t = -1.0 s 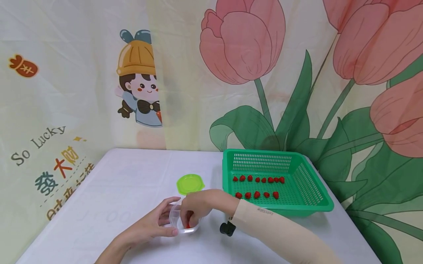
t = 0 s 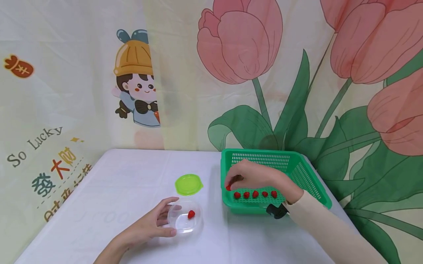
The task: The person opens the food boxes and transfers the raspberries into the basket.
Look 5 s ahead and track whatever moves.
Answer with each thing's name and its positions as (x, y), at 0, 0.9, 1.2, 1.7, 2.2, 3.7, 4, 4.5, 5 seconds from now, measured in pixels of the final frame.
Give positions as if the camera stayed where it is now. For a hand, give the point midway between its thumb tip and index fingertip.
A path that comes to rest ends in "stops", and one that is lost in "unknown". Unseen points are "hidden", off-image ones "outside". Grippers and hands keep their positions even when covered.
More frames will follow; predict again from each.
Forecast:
small red raspberry: (229, 188) (279, 190) (281, 191) (280, 194) stops
right hand: (217, 188) (266, 189) (267, 190) (267, 193) (267, 192) (183, 205) (177, 212) (173, 219) (175, 220)

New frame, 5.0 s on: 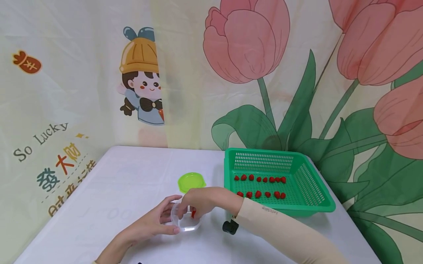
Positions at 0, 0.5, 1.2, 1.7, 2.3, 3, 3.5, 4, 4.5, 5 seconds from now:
small red raspberry: (194, 214) (194, 214) (194, 214) (195, 216) (195, 217) (195, 215) (210, 199) (247, 184) (282, 186) (292, 192)
right hand: (178, 218) (179, 217) (180, 217) (181, 217) (182, 219) (182, 216) (198, 200) (235, 184) (269, 185) (277, 191)

